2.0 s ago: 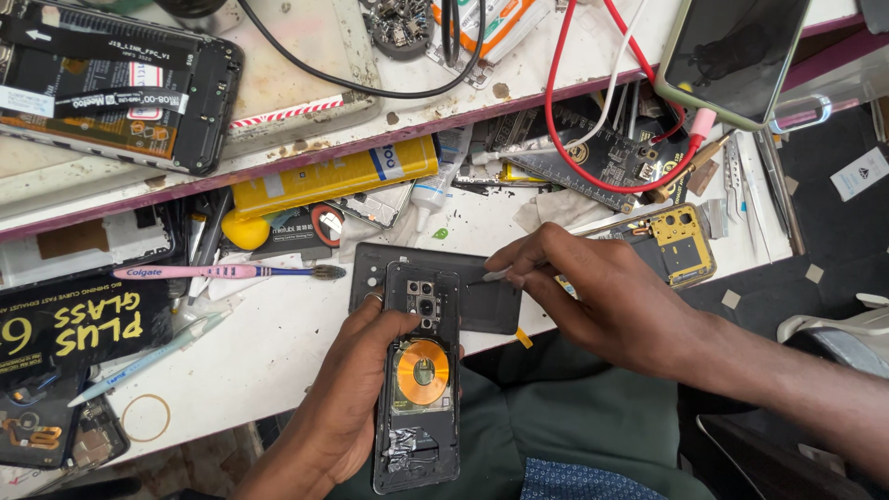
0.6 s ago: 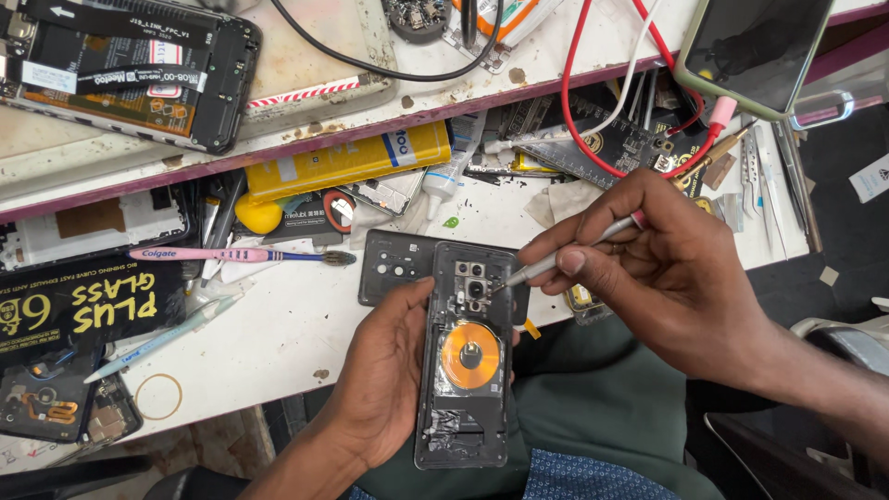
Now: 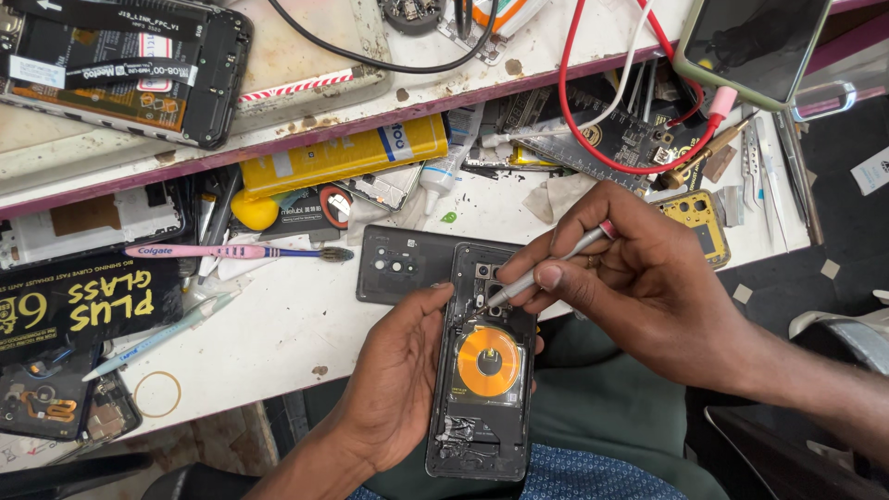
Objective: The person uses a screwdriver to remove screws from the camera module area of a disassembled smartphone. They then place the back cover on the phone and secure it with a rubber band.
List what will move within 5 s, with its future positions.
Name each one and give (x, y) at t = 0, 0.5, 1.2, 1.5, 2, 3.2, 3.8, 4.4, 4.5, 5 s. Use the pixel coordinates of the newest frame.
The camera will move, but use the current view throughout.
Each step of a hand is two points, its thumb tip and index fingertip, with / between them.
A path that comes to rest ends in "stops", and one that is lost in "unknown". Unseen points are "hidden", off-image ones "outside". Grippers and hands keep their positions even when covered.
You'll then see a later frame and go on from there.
black smartphone with exposed copper coil: (485, 360) (489, 360) (488, 362) (486, 358) (488, 359) (489, 355) (498, 363) (498, 364) (500, 366) (509, 383)
silver precision screwdriver with red cap: (549, 268) (545, 268) (549, 271) (567, 258) (559, 275) (535, 306) hidden hidden hidden hidden
left hand: (441, 283)/(519, 310) (447, 286)/(522, 309) (459, 316)/(512, 295) (456, 317)/(505, 295) (448, 295)/(509, 298) (447, 301)/(491, 291) (438, 297)/(496, 268) (439, 295)/(498, 264) (444, 301)/(503, 269) (451, 307)/(508, 281)
right hand: (553, 270)/(556, 254) (548, 273)/(552, 257) (552, 278)/(557, 258) (570, 258)/(584, 239) (561, 285)/(568, 263) (544, 326)/(556, 288) (536, 366)/(533, 333) (560, 400)/(525, 350) (527, 379)/(515, 331) (557, 396)/(520, 337)

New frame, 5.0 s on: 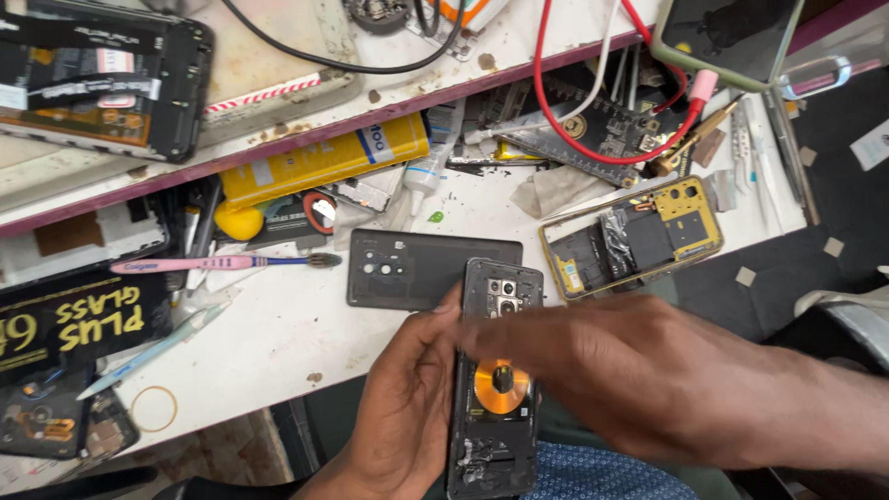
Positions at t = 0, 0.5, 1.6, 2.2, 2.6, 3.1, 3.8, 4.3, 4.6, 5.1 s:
black smartphone with exposed copper coil: (499, 381) (510, 391) (414, 338) (413, 336) (435, 346) (443, 351) (446, 353) (460, 363) (469, 369) (475, 378)
silver precision screwdriver with red cap: hidden hidden (530, 251) (536, 237) (567, 210) (562, 212) (606, 211) (560, 260) (553, 272) (564, 265)
left hand: (437, 306)/(496, 277) (442, 319)/(506, 300) (321, 252)/(413, 259) (322, 249)/(421, 261) (352, 246)/(459, 266) (359, 253)/(465, 272) (368, 256)/(472, 275) (391, 266)/(494, 290) (404, 275)/(501, 295) (399, 280)/(506, 300)
right hand: (544, 393)/(502, 336) (533, 418)/(525, 330) (529, 272)/(524, 248) (540, 250)/(549, 222) (567, 223)/(592, 191) (561, 223)/(576, 193) (566, 212)/(569, 192) (517, 275)/(512, 254) (517, 287)/(508, 262) (519, 289)/(519, 264)

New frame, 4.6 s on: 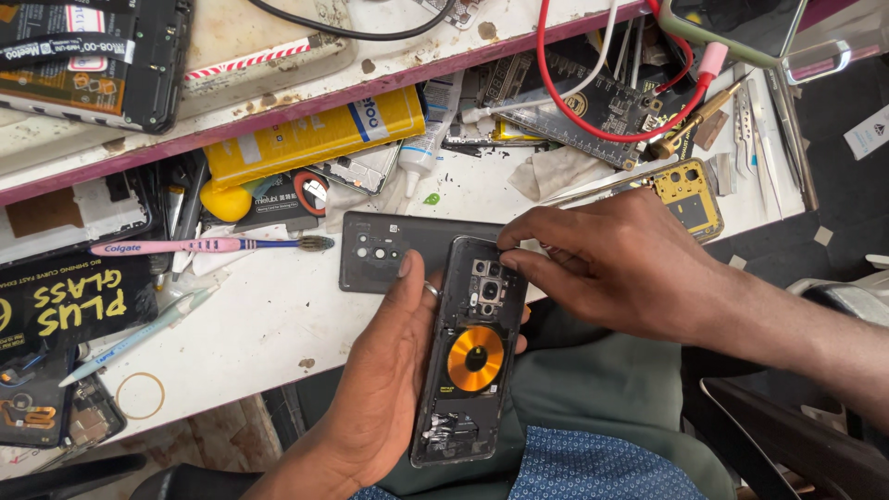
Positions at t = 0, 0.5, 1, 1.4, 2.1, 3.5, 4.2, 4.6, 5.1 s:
black smartphone with exposed copper coil: (471, 353) (477, 362) (480, 364) (479, 365) (481, 368) (474, 367) (475, 369) (471, 381) (473, 393)
silver precision screwdriver with red cap: (558, 254) (570, 247) (581, 240) hidden hidden (585, 237) (588, 235) (569, 256) (564, 284)
left hand: (404, 256)/(504, 278) (399, 261)/(509, 283) (371, 260)/(509, 277) (358, 256)/(507, 276) (354, 263)/(508, 280) (352, 269)/(504, 276) (375, 269)/(510, 282) (476, 309)/(525, 331) (491, 324)/(524, 329)
right hand: (521, 270)/(512, 244) (522, 272)/(522, 246) (532, 252)/(520, 245) (529, 267)/(517, 249) (538, 272)/(519, 248) (524, 269)/(519, 250) (536, 272)/(520, 254) (527, 298)/(514, 277) (518, 333)/(510, 314)

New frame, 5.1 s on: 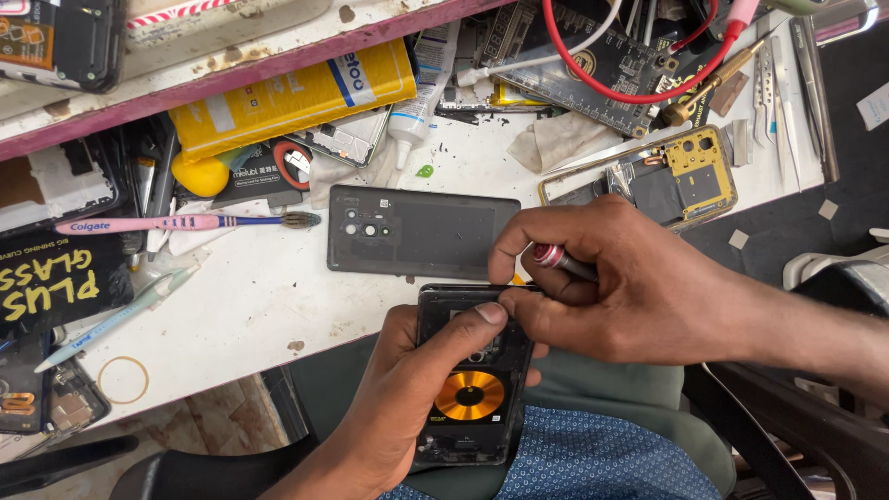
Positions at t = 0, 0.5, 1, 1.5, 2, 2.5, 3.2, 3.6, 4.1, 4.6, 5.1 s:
silver precision screwdriver with red cap: (572, 267) (571, 264) (568, 267) (571, 265) (581, 262) (579, 253) (684, 244) (667, 257) (669, 256) (657, 310) (587, 313)
left hand: (493, 310)/(527, 313) (495, 313)/(525, 320) (496, 317)/(527, 324) (505, 319)/(529, 347) (495, 318)/(520, 331) (496, 318)/(525, 335) (489, 312)/(534, 321) (486, 308)/(531, 318) (483, 298)/(533, 316) (488, 304)/(526, 317) (476, 300)/(525, 315)
right hand: (521, 319)/(513, 299) (519, 311)/(506, 295) (522, 311)/(502, 298) (522, 324)/(499, 302) (530, 298)/(491, 287) (521, 285)/(503, 277) (697, 218)/(714, 165) (670, 235)/(672, 182) (668, 233)/(677, 185) (653, 334)/(653, 290) (585, 338)/(595, 310)

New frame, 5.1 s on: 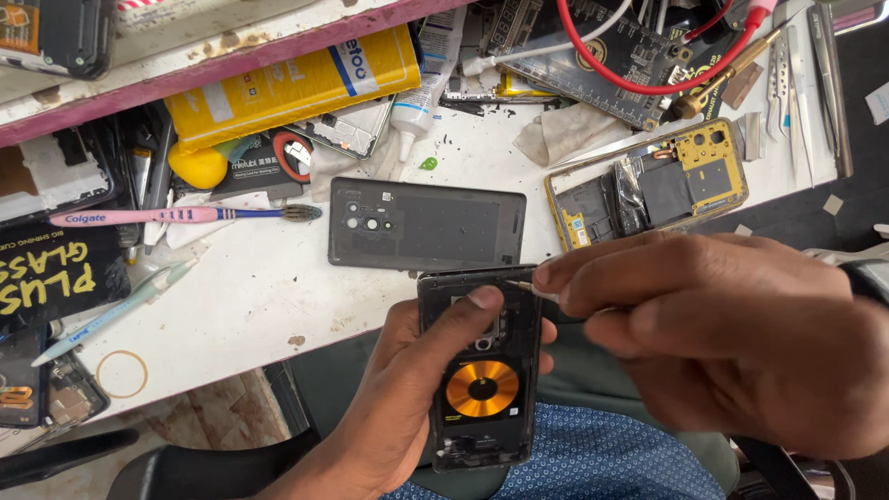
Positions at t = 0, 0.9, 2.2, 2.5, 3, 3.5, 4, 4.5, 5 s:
black smartphone with exposed copper coil: (481, 374) (472, 384) (456, 385) (404, 358) (403, 353) (413, 341) stops
silver precision screwdriver with red cap: (597, 308) (565, 266) (533, 219) (532, 194) (509, 208) (541, 158) (539, 170) (535, 178) (533, 180)
left hand: (479, 294)/(528, 309) (397, 253)/(503, 242) (389, 254)/(489, 295) (316, 248)/(410, 243) (311, 226)/(411, 231) (319, 218)/(436, 227) (323, 217)/(456, 234) (315, 215)/(452, 231) (319, 216)/(446, 232)
right hand: (594, 334)/(606, 305) (531, 302)/(538, 230) (515, 269)/(502, 218) (504, 237)/(522, 190) (494, 233)/(503, 200) (534, 173)/(559, 132) (532, 181)/(554, 141) (531, 188)/(549, 147) (530, 189)/(545, 150)

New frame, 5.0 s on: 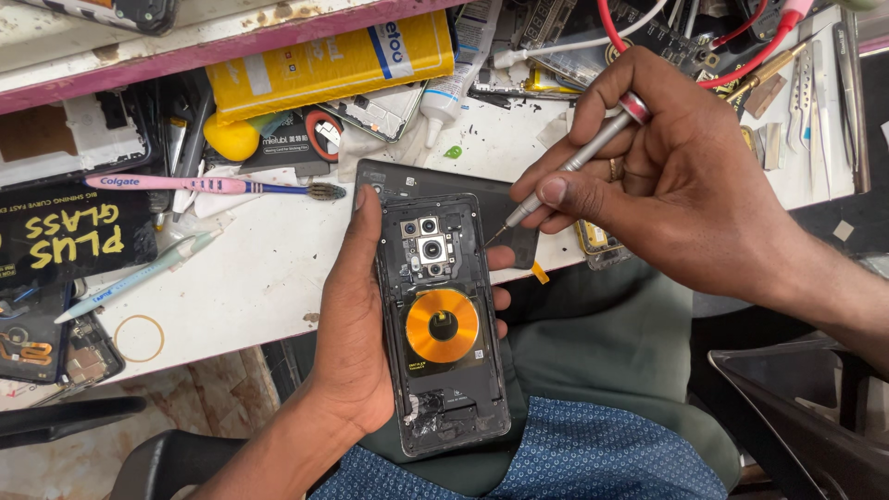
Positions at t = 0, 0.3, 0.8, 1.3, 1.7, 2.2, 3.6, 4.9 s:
black smartphone with exposed copper coil: (440, 324) (441, 325) (442, 324) (442, 328) (437, 328) (436, 331) (438, 333) (451, 346)
silver precision screwdriver with red cap: (567, 169) (567, 167) (567, 170) (566, 175) (570, 186) (583, 179) (579, 196) hidden
left hand: (353, 194)/(473, 219) (353, 194)/(473, 219) (357, 197)/(475, 223) (472, 277)/(483, 244) (485, 279)/(490, 257) (488, 285)/(489, 267) (490, 288)/(493, 273) (488, 314)/(493, 283)
right hand: (563, 178)/(581, 141) (562, 176)/(581, 137) (561, 179)/(582, 140) (559, 185)/(584, 143) (563, 200)/(590, 153) (579, 180)/(605, 140) (568, 217)/(596, 166) (542, 314)/(511, 255)

